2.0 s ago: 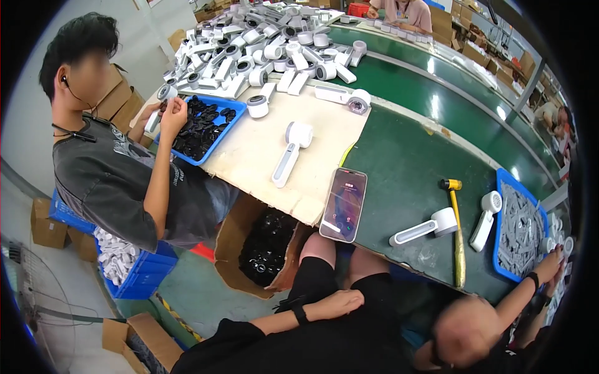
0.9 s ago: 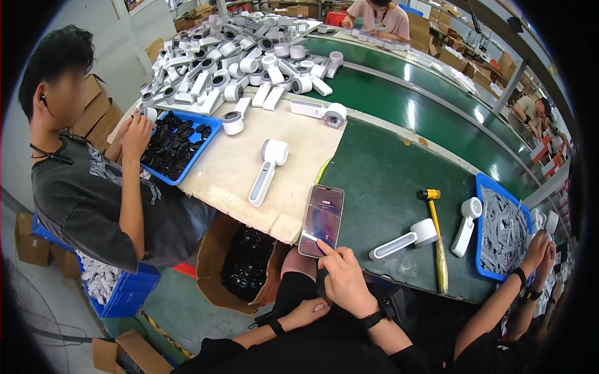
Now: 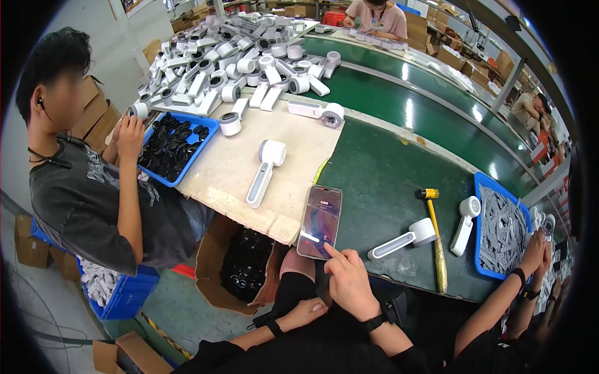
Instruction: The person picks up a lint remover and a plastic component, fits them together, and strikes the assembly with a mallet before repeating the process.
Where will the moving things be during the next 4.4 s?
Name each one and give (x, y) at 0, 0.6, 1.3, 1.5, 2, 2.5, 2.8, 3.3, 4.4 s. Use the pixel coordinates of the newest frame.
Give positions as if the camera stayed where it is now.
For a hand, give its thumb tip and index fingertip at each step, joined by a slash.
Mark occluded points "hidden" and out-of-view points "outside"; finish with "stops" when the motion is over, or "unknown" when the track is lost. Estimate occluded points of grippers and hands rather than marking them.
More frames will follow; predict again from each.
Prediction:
yellow mallet: (436, 233) (437, 233) (434, 222) (448, 237) (409, 277) (403, 290) (402, 291) (395, 299) (424, 282)
left hand: (327, 308)/(325, 308) (300, 304)/(296, 302) (253, 341)/(252, 344) (255, 348)/(261, 353) (293, 345)/(285, 340) (274, 361)/(275, 368) (272, 346)/(272, 346) (266, 373)/outside (267, 344)/(265, 350)
right hand: (336, 276)/(330, 270) (438, 282)/(440, 273) (432, 266)/(437, 244) (436, 284)/(432, 272) (408, 320)/(403, 307) (405, 329)/(402, 316) (407, 330)/(401, 319) (402, 336)/(393, 325) (417, 323)/(409, 308)

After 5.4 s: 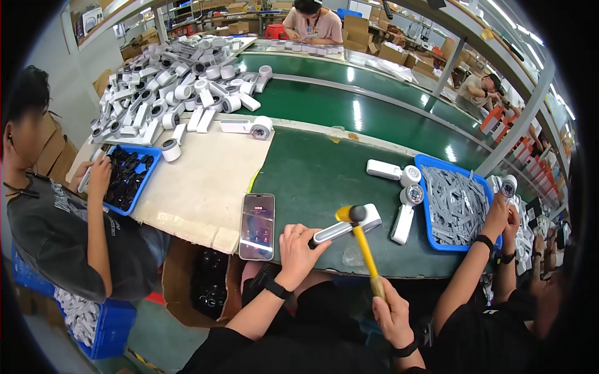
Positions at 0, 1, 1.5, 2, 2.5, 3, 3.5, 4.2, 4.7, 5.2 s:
yellow mallet: (366, 252) (348, 261) (355, 260) (362, 258) (367, 253) (337, 264) (368, 254) (393, 260) (364, 259) (356, 258)
white lint remover: (344, 226) (344, 227) (343, 227) (344, 227) (345, 226) (348, 223) (346, 227) (351, 238) (343, 234) (337, 226)
left hand: (328, 243)/(321, 232) (327, 245)/(319, 236) (326, 245)/(316, 239) (328, 244)/(321, 235) (326, 245)/(320, 235) (325, 245)/(317, 236) (325, 246)/(318, 236) (331, 263)/(331, 241) (322, 252)/(313, 240) (321, 245)/(316, 235)
right hand: (375, 297)/(374, 277) (367, 303)/(367, 283) (366, 306)/(367, 284) (371, 303)/(372, 284) (378, 295)/(381, 274) (360, 304)/(362, 283) (379, 296)/(382, 276) (389, 302)/(388, 283) (374, 302)/(374, 281) (374, 297)/(377, 277)

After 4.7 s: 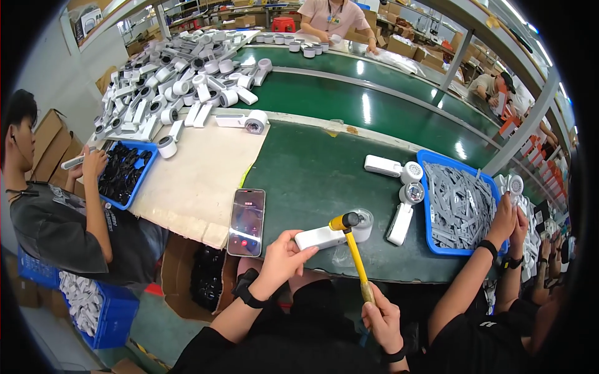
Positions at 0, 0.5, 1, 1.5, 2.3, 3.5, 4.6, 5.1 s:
yellow mallet: (358, 260) (349, 258) (326, 272) (362, 250) (419, 252) (369, 253) (347, 256) (337, 258)
white lint remover: (333, 234) (329, 225) (332, 222) (329, 224) (192, 174) stops
white lint remover: (405, 213) (405, 213) (405, 213) (405, 213) (405, 213) (342, 215) (327, 220) (328, 220)
left hand: (313, 250)/(306, 237) (313, 243)/(308, 233) (315, 242)/(307, 235) (315, 242)/(307, 234) (190, 193)/(179, 192) (323, 236)/(320, 221) (313, 240)/(308, 228) (314, 240)/(306, 230)
right hand: (365, 305)/(367, 283) (365, 301)/(370, 279) (353, 310)/(356, 288) (373, 292)/(377, 273) (412, 284)/(419, 272) (374, 292)/(377, 273) (364, 300)/(367, 277) (358, 301)/(360, 277)

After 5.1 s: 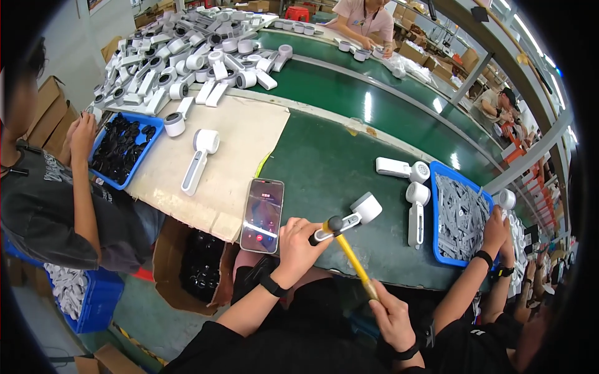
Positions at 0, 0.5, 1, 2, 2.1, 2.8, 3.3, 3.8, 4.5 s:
yellow mallet: (353, 259) (353, 259) (342, 267) (382, 249) (381, 250) (362, 250) (355, 250) (344, 259) (360, 249)
right hand: (370, 304)/(374, 280) (374, 304)/(373, 281) (366, 309)/(368, 287) (385, 292)/(390, 271) (385, 291)/(390, 270) (376, 294)/(379, 272) (371, 291)/(376, 269) (367, 297)/(370, 276) (373, 291)/(378, 269)

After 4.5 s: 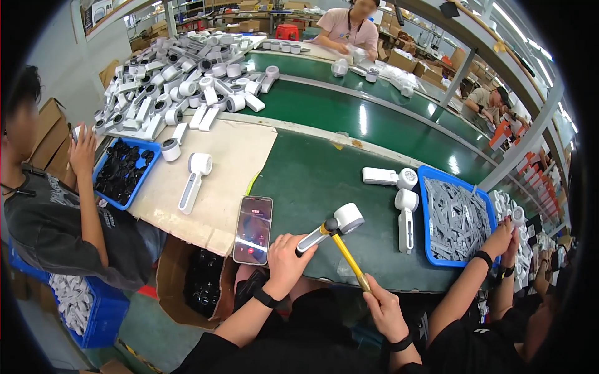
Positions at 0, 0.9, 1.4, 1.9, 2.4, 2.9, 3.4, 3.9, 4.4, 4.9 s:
yellow mallet: (349, 258) (370, 251) (420, 259) (428, 268) (419, 272) (424, 274) (401, 262) (387, 263) (379, 267) (369, 264)
white lint remover: (329, 229) (315, 219) (203, 184) (206, 191) stops
white lint remover: (406, 218) (406, 218) (406, 218) (402, 212) (358, 213) (349, 213) (350, 217) (342, 236) stops
left hand: (314, 248)/(308, 240) (296, 236)/(288, 225) (197, 209)/(186, 204) (403, 247)/(407, 235) (348, 238)/(353, 234) (396, 240)/(392, 235) (339, 232)/(335, 221) (330, 238)/(333, 221) (334, 238)/(338, 223) (335, 239)/(338, 224)
right hand: (365, 297)/(369, 276) (378, 288)/(380, 269) (411, 295)/(418, 279) (412, 306)/(419, 288) (407, 309)/(413, 291) (413, 309)/(415, 294) (396, 303)/(398, 284) (385, 308)/(387, 287) (379, 310)/(383, 289) (374, 303)/(379, 284)

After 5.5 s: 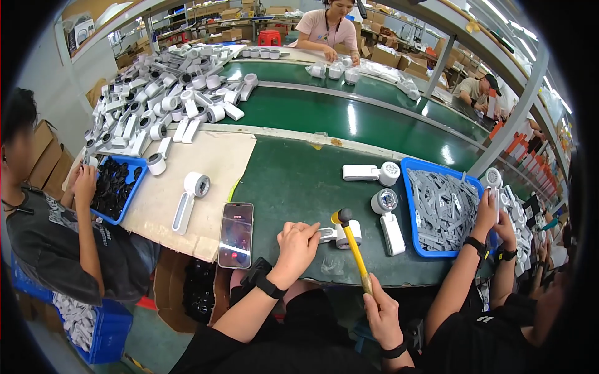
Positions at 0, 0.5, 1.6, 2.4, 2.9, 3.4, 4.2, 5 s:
yellow mallet: (358, 255) (353, 256) (346, 252) (339, 254) (346, 255) (332, 266) (353, 256) (339, 271)
white lint remover: (331, 235) (330, 233) (334, 232) (335, 230) (333, 231) (332, 230) (329, 235) (319, 239)
gray plastic strip: hidden (316, 233) (314, 236) (315, 234) (314, 236) (313, 235) (313, 242) (301, 252)
left hand: (318, 235)/(319, 226) (313, 242)/(309, 230) (312, 244)/(303, 232) (314, 243)/(302, 236) (313, 246)/(304, 234) (308, 247)/(300, 236) (309, 251)/(301, 239) (302, 261)/(295, 251)
right hand: (363, 297)/(368, 275) (364, 296)/(368, 276) (358, 298)/(360, 276) (354, 301)/(356, 277) (364, 296)/(363, 274) (354, 302)/(356, 279) (366, 294)/(368, 273) (360, 310)/(362, 287)

